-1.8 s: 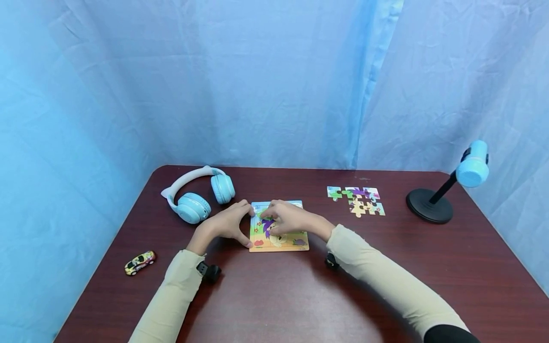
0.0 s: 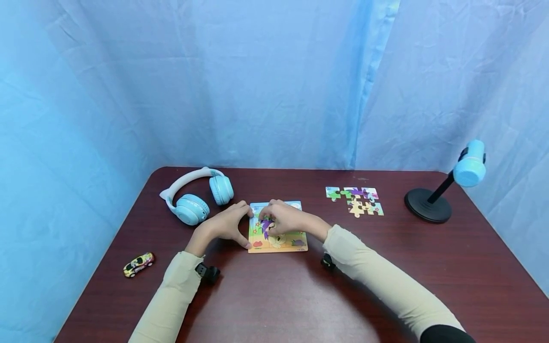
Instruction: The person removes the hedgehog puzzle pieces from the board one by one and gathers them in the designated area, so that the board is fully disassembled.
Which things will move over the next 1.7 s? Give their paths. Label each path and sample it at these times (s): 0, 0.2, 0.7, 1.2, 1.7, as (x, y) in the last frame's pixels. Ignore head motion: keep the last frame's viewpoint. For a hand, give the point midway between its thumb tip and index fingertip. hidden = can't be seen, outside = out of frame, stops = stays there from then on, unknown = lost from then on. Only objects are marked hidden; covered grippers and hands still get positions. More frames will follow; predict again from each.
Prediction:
green and purple puzzle piece: (262, 226) (264, 226) (264, 226) (265, 225) (276, 222)
right hand: (268, 227) (268, 226) (268, 226) (269, 225) (280, 222)

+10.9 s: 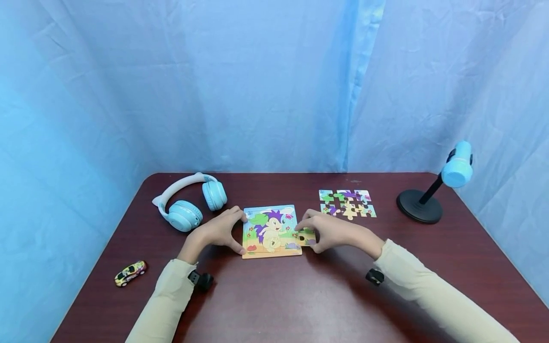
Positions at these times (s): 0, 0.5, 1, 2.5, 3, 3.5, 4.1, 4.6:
green and orange corner puzzle piece: (306, 238) (337, 233) (360, 233) (373, 230) (373, 229) (373, 229) (372, 224) (372, 224)
right hand: (307, 237) (337, 233) (358, 232) (372, 230) (372, 228) (372, 228) (358, 224) (317, 226)

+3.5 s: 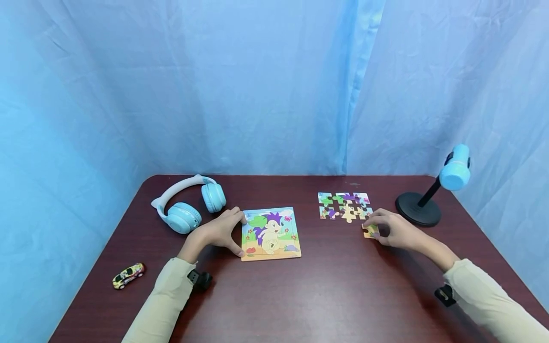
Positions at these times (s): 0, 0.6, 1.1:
right hand: (371, 231) (357, 226) (316, 229)

